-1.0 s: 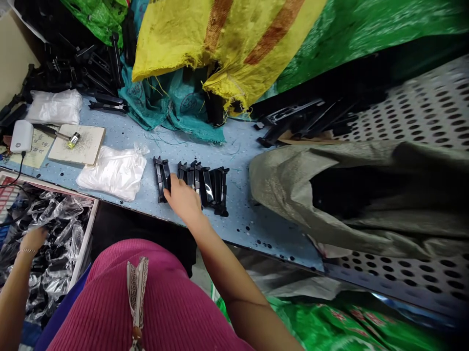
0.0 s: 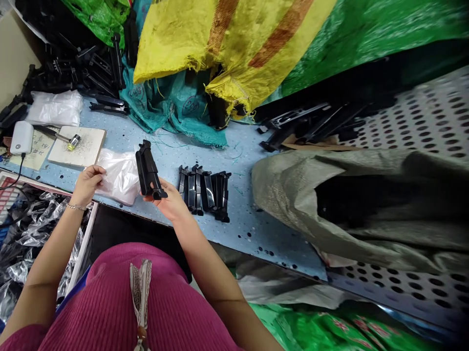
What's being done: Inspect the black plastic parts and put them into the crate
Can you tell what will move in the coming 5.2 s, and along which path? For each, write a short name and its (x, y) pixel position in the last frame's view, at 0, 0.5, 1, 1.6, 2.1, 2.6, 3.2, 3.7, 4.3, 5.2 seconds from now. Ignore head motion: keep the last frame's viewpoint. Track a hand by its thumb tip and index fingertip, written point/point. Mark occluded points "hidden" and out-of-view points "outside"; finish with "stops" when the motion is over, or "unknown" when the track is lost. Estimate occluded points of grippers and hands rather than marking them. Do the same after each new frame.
bunch of black plastic parts: (149, 171) (152, 176) (159, 176) (161, 174) (137, 162) (135, 192) (84, 212) hidden hidden hidden
bunch of black plastic parts: (188, 188) (188, 188) (188, 188) (188, 188) (188, 188) (188, 188) (188, 188) (186, 186) (180, 185) (159, 171)
small clear plastic bag: (118, 175) (119, 176) (125, 176) (126, 177) (120, 179) (120, 181) (85, 211) hidden hidden hidden
left hand: (105, 176)/(103, 173) (108, 171)/(107, 173) (124, 162)/(124, 172) (127, 177)/(119, 180) (114, 173)/(108, 172) (108, 180)/(115, 160) (84, 243)/(97, 232) (62, 217)/(59, 219) (127, 180)/(116, 183) (114, 183)/(125, 179)
right hand: (150, 184)/(148, 182) (153, 190)/(152, 188) (159, 188)/(158, 189) (162, 188)/(160, 189) (135, 170)/(134, 169) (144, 197)/(141, 202) (145, 214)/(136, 206) (186, 198)/(189, 186) (176, 197)/(170, 189) (158, 187)/(158, 185)

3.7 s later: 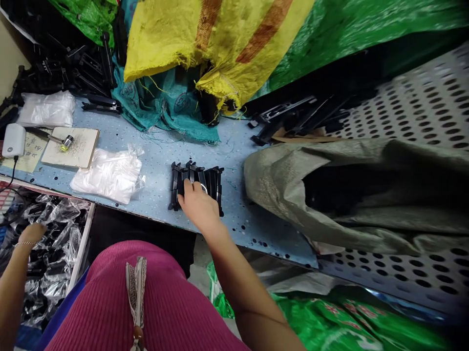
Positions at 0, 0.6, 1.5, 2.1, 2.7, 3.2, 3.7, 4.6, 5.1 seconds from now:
bunch of black plastic parts: (180, 182) (172, 181) (151, 168) (140, 190) (52, 243) hidden hidden hidden hidden
bunch of black plastic parts: (199, 177) (199, 177) (199, 177) (199, 177) (196, 179) (178, 184) (162, 174) (102, 193) hidden
bunch of black plastic parts: (215, 185) (215, 185) (215, 185) (215, 185) (215, 185) (215, 185) (215, 185) (215, 185) (206, 193)
small clear plastic bag: (109, 175) (114, 174) (116, 176) (118, 179) (53, 243) hidden hidden hidden hidden
small clear plastic bag: hidden hidden hidden hidden (109, 173) (109, 173) (114, 174) (106, 191) hidden
left hand: (58, 219)/(55, 221) (121, 179)/(111, 182) (108, 182)/(120, 178) (105, 192)/(117, 174) (50, 252)/(54, 249) (86, 214)/(81, 225) (121, 174)/(117, 178) (110, 231)/(121, 218) unknown
right hand: (180, 194)/(183, 182) (170, 193)/(164, 186) (152, 184)/(152, 182) (144, 200)/(136, 201) (186, 188)/(187, 179) (187, 194)/(186, 184) (161, 187)/(159, 184) (131, 214)/(123, 203) (216, 180)/(202, 175)

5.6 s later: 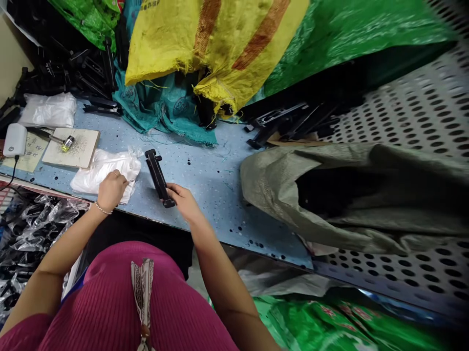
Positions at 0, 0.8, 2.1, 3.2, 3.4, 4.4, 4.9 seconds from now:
bunch of black plastic parts: (159, 177) (135, 185) hidden hidden hidden hidden hidden
yellow woven sack: (211, 45) (211, 45) (211, 45) (211, 45) (211, 45) outside outside
pair of black plastic parts: hidden hidden (206, 105) (151, 176) (153, 176) (165, 191) (165, 191)
small clear plastic bag: (114, 174) (122, 178) hidden hidden hidden hidden hidden
left hand: (129, 182)/(127, 185) (120, 198)/(135, 182) unknown
right hand: (163, 187)/(159, 186) (136, 195)/(132, 205) (197, 118)/(196, 116) (170, 177)/(165, 181) (160, 182)/(160, 188) (211, 76)/(243, 30) (275, 16)/(267, 11)

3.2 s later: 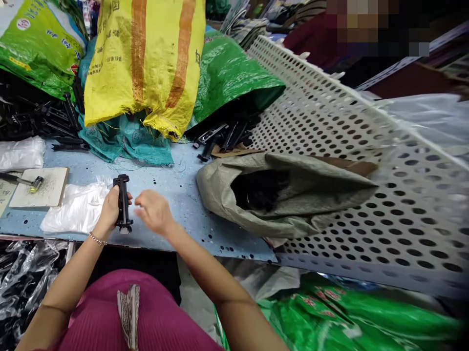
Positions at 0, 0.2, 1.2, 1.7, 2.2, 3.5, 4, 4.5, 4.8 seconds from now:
yellow woven sack: (147, 60) (147, 60) outside (144, 9) (157, 8) (155, 20) (149, 41) stops
pair of black plastic parts: (122, 203) (126, 202) (140, 215) stops
left hand: (120, 183)/(131, 194) (126, 185)/(126, 186) (98, 79)/(102, 78) (116, 85)/(114, 91) (122, 109)/(121, 115) (104, 58)/(103, 65) (108, 119)/(100, 92) (132, 170)/(141, 157) (128, 176)/(133, 156)
right hand: (131, 204)/(132, 208) (127, 210)/(130, 215) (156, 117)/(167, 88) (181, 82)/(176, 79) (186, 100)/(181, 100) (192, 78)/(191, 71) (189, 119)/(197, 107) (161, 174)/(163, 163) (161, 172)/(162, 161)

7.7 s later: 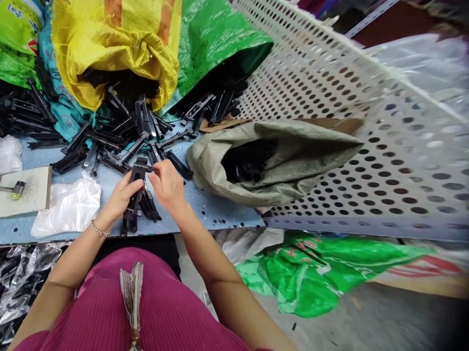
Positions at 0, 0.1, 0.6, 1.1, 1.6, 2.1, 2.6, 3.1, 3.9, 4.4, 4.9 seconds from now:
bunch of black plastic parts: (134, 193) (131, 196) (105, 202) (118, 216) stops
slotted black plastic parts: hidden hidden (138, 151) (141, 137) (120, 191) (108, 191) (114, 203) (116, 204) (121, 207) (121, 207) hidden
slotted black plastic parts: hidden hidden (110, 169) (110, 169) (110, 169) (110, 169) (115, 164) (117, 193) (108, 221) (101, 242) (116, 200)
left hand: (144, 179)/(142, 179) (137, 179)/(137, 180) (107, 192)/(101, 185) (111, 192)/(106, 177) (114, 189)/(126, 181) (103, 186)/(108, 184) (118, 207)/(110, 194) (122, 191)/(123, 184) unknown
right hand: (147, 171)/(148, 173) (143, 165)/(142, 174) (118, 185)/(119, 185) (143, 137)/(139, 133) (139, 169)/(133, 173) (110, 218)/(116, 216) (122, 163)/(118, 164) (121, 180)/(126, 178) (157, 160)/(155, 153) (123, 228)/(114, 222) (125, 204)/(121, 207)

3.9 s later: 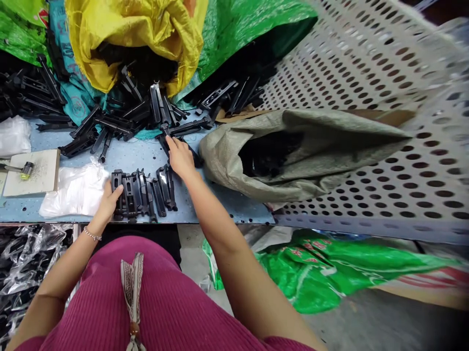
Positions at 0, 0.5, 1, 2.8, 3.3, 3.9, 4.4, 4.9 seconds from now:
slotted black plastic parts: (132, 193) (132, 193) hidden (118, 206) (120, 198) (100, 201) (107, 203) (110, 212)
slotted black plastic parts: (117, 203) (110, 222) (125, 183) hidden hidden hidden hidden hidden
right hand: (166, 148)/(165, 141) (130, 212)/(120, 207) (132, 189)/(128, 192) (137, 190)/(117, 188) (124, 206)/(131, 193) (115, 214)/(114, 196) (119, 215)/(120, 195) (123, 196)/(115, 198)

